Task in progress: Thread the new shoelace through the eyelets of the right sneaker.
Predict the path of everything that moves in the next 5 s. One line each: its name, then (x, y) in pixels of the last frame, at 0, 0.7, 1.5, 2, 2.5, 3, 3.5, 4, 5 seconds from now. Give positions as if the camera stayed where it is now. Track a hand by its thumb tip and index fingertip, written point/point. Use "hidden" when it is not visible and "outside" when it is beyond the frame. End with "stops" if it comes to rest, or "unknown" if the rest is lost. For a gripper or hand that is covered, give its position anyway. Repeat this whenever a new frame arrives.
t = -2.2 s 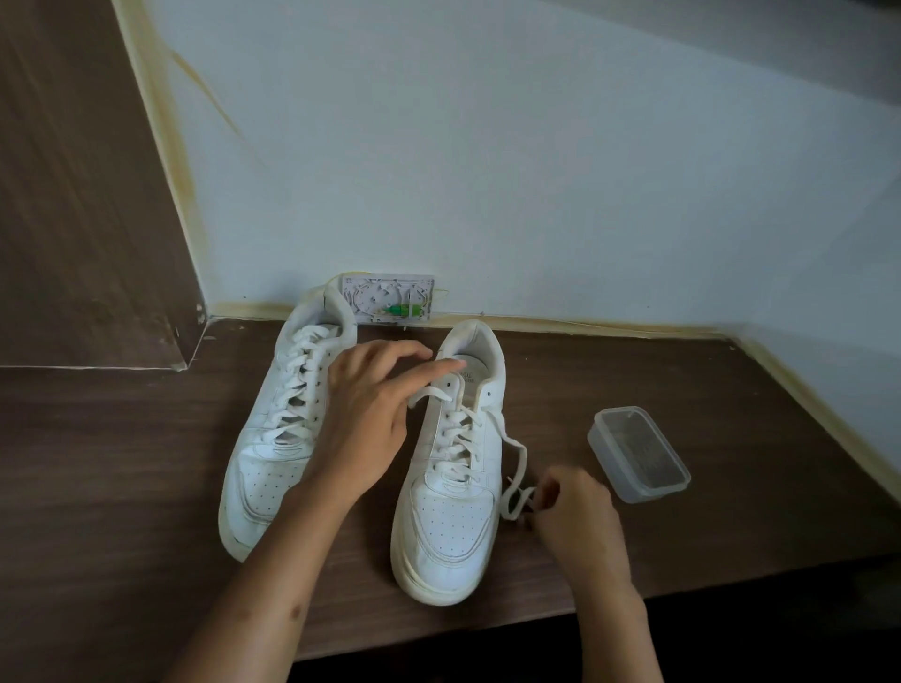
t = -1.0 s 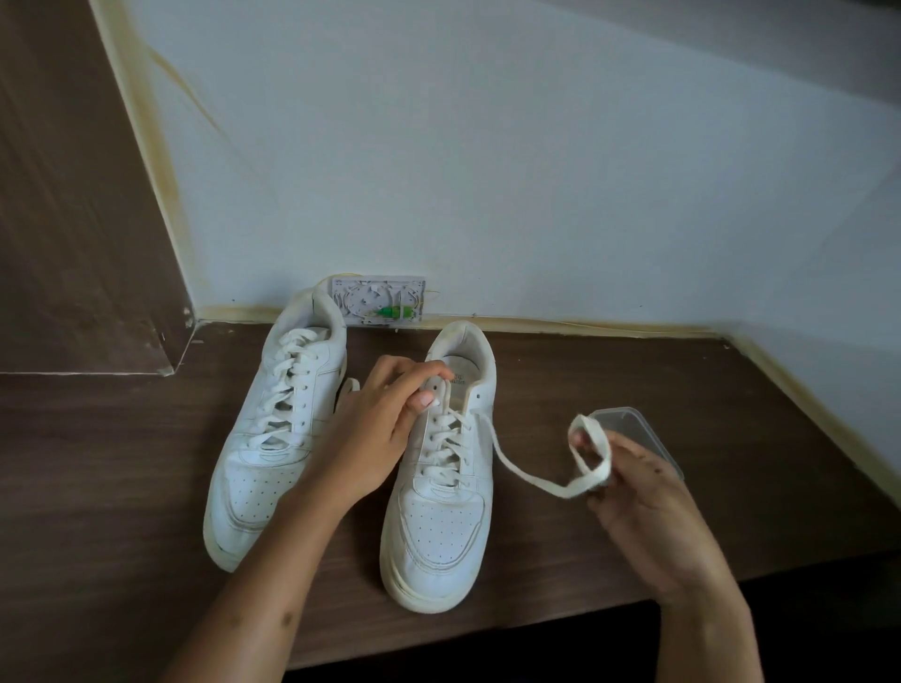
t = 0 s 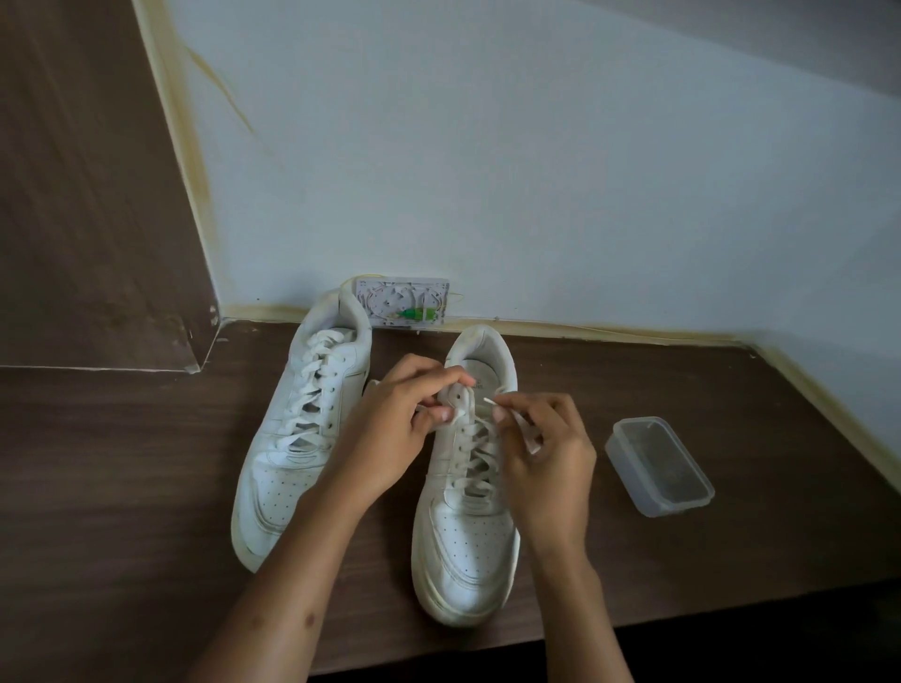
white shoelace: (483, 437) (474, 432) (474, 429) (481, 431) (479, 430) (465, 429) (450, 430) (470, 434) (517, 443)
left hand: (446, 409)/(477, 380) (450, 411)/(478, 381) (415, 374)/(427, 363) (466, 390)/(460, 390) (452, 376)/(447, 384) (433, 381)/(436, 387) (451, 454)/(453, 356) (473, 385)/(471, 346) (514, 418)/(509, 419)
right hand: (498, 408)/(493, 394) (486, 409)/(475, 389) (448, 494)/(509, 505) (459, 497)/(507, 502) (462, 498)/(507, 502) (462, 496)/(507, 504) (466, 489)/(515, 508) (460, 493)/(444, 473) (533, 445)/(528, 458)

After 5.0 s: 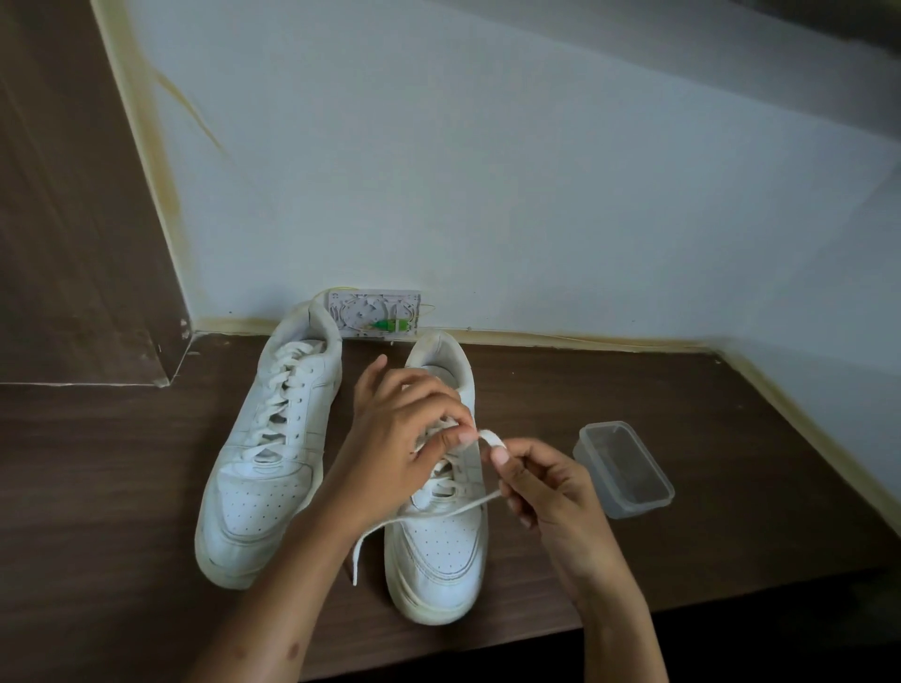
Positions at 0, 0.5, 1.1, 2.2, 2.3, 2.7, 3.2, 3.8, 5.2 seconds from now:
white sneaker: (438, 490) (438, 490) (438, 490) (427, 488) (428, 487) (435, 493) (433, 494) (432, 496) (420, 503)
white shoelace: (476, 448) (420, 398) (456, 428) (436, 407) (431, 406) (448, 464) (443, 441) (440, 443) (427, 437)
left hand: (474, 423)/(470, 425) (352, 349)/(356, 354) (450, 411)/(455, 408) (438, 395)/(434, 396) (435, 399)/(428, 396) (446, 417)/(451, 412) (441, 397)/(445, 397) (443, 399)/(436, 338) (400, 386)/(420, 383)
right hand: (489, 450)/(485, 462) (507, 452)/(492, 468) (488, 444)/(473, 452) (450, 399)/(442, 393) (457, 401)/(460, 390) (470, 407)/(506, 402) (463, 404)/(501, 406) (462, 408)/(498, 411) (460, 433)/(459, 439)

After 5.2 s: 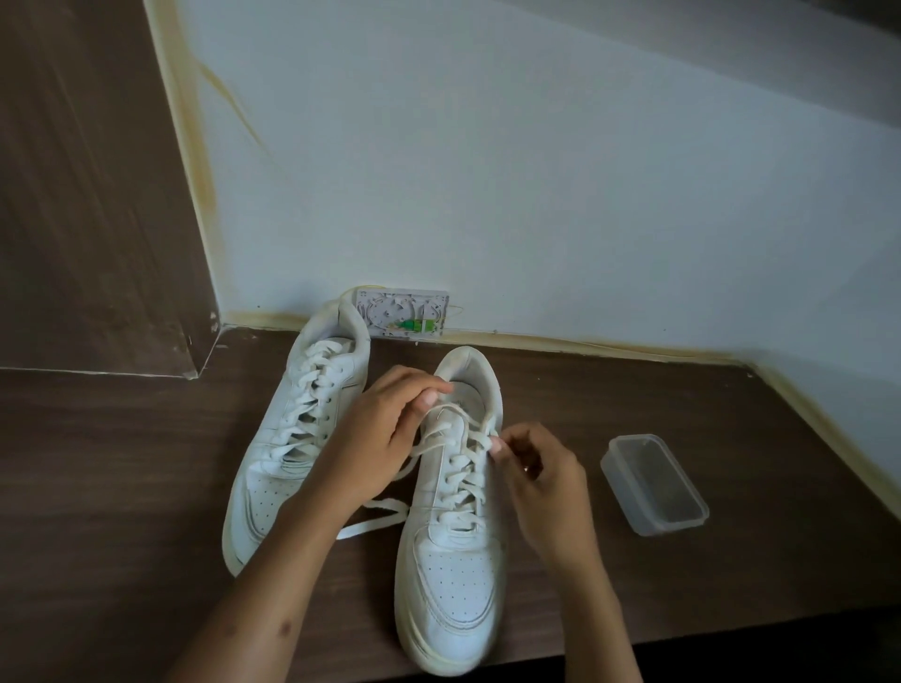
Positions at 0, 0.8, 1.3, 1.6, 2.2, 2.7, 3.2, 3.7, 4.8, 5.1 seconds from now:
white shoelace: (458, 444) (475, 439) (469, 446) (469, 445) (467, 444) (486, 438) (469, 496) (455, 467) (492, 409) (471, 437)
left hand: (432, 391)/(451, 388) (455, 410)/(452, 401) (460, 439)/(442, 418) (436, 428)/(437, 419) (428, 414)/(433, 439) (466, 417)/(483, 447) (476, 472)/(500, 486) (467, 457)/(468, 447) (381, 347)/(390, 328) (430, 385)/(429, 373)
right hand: (491, 441)/(490, 447) (560, 444)/(550, 445) (491, 439)/(491, 435) (526, 441)/(525, 444) (539, 454)/(542, 476) (562, 429)/(532, 438) (481, 526)/(464, 520) (481, 437)/(460, 427) (635, 429)/(625, 410) (582, 442)/(577, 408)

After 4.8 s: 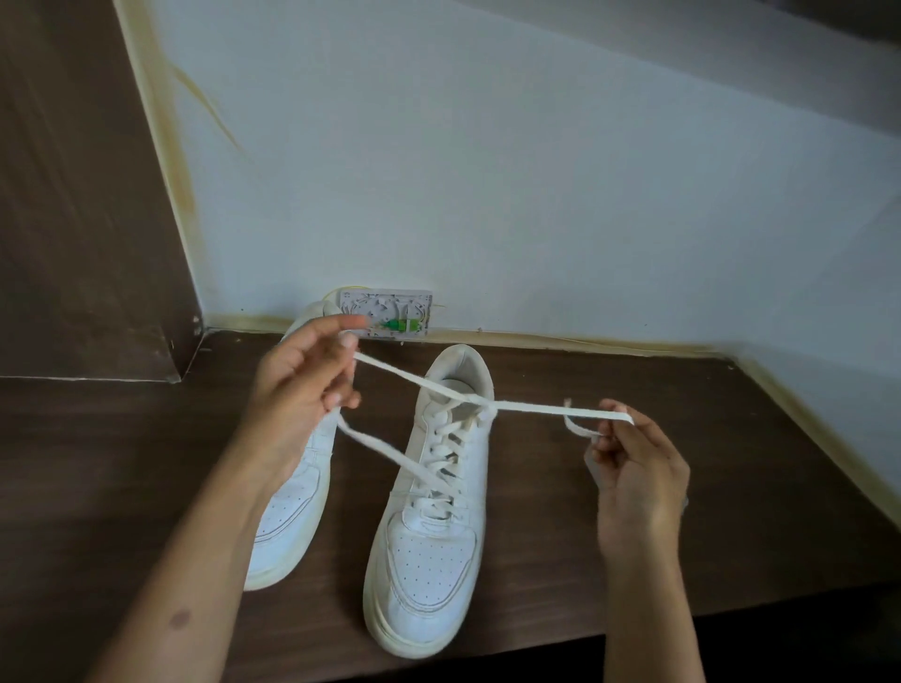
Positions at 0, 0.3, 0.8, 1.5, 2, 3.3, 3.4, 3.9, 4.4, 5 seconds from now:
white shoelace: (472, 404) (452, 432) (451, 426) (454, 426) (453, 440) (479, 430) (483, 427) (477, 420) (465, 430) (468, 431)
left hand: (360, 345)/(369, 326) (410, 382)/(410, 370) (440, 421)/(444, 397) (403, 430)/(420, 443) (396, 360)/(414, 380) (482, 403)/(484, 415) (488, 426)/(484, 418) (480, 412)/(496, 386) (474, 395)/(482, 383) (418, 399)/(416, 386)
right hand: (612, 420)/(602, 402) (562, 434)/(556, 402) (479, 428)/(485, 425) (523, 444)/(514, 445) (541, 400)/(515, 432) (498, 406)/(491, 405) (498, 402)/(494, 403) (487, 419)/(481, 400) (478, 428)/(466, 415) (540, 458)/(547, 461)

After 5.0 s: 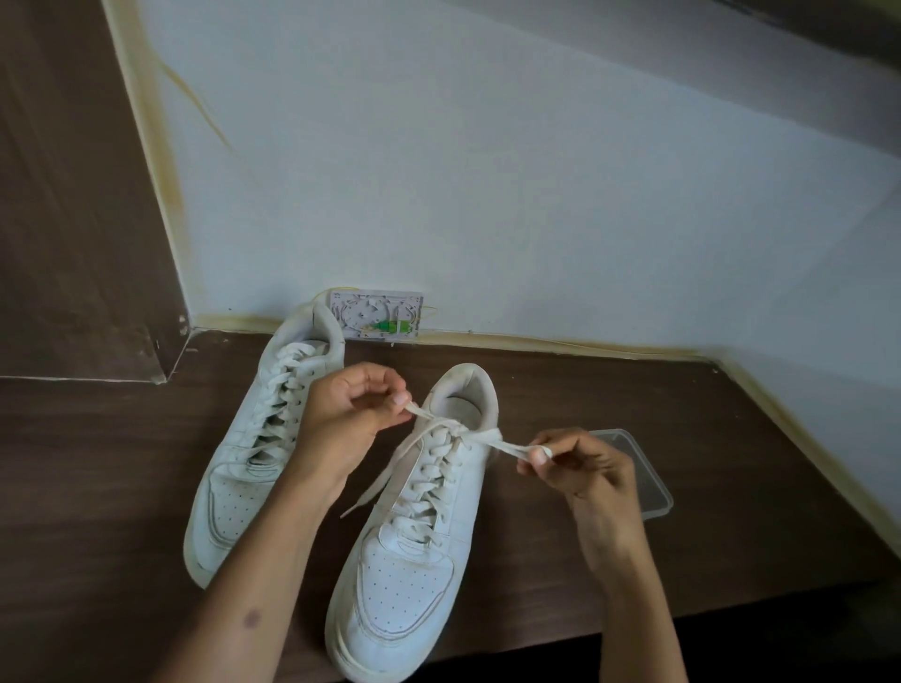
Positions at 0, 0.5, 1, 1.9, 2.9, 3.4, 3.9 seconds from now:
white sneaker: (412, 528) (412, 528) (423, 532) (417, 524) (430, 489) (433, 453) (314, 422)
white sneaker: (262, 448) (262, 448) (262, 448) (269, 474) (312, 509) (334, 534) (397, 556)
white shoelace: (458, 434) (444, 436) (447, 427) (428, 428) stops
left hand: (408, 401)/(406, 388) (375, 486)/(385, 488) (469, 382)/(479, 378) (338, 367)/(336, 329) (346, 371)/(410, 354) (335, 412)/(372, 387) (385, 485)/(355, 496)
right hand: (528, 460)/(535, 463) (474, 468)/(477, 463) (468, 407)/(443, 415) (491, 415)/(507, 398) (490, 499)/(492, 488) (503, 526)/(497, 516) (382, 558)/(443, 514)

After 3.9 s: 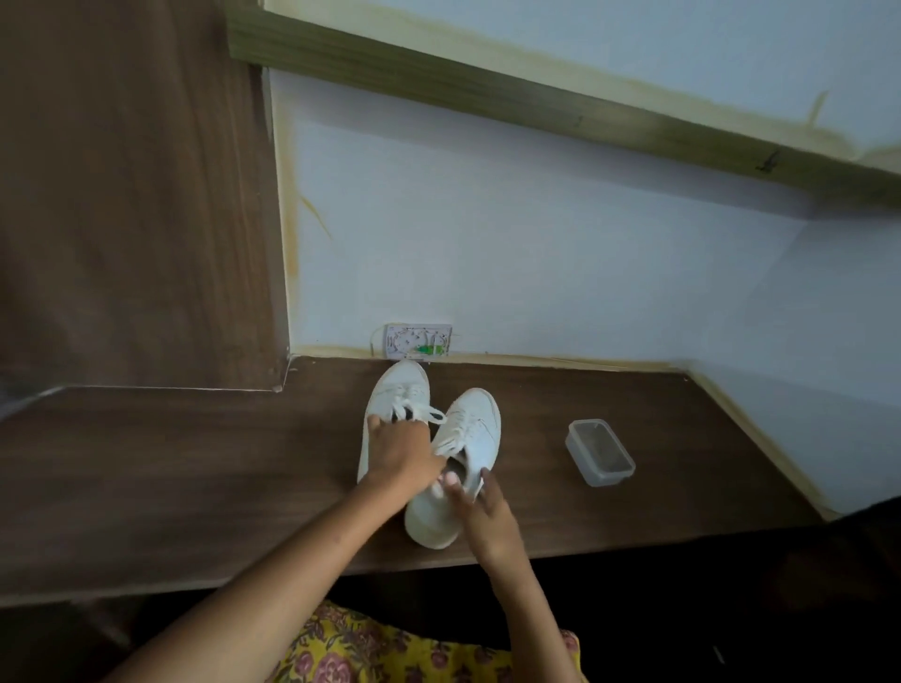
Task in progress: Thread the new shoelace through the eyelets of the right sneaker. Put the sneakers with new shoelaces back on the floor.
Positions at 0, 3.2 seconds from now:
white sneaker: (397, 406) outside
white sneaker: (458, 462) outside
left hand: (439, 446)/(421, 452) (628, 509)/(632, 477)
right hand: (445, 476)/(475, 465) outside

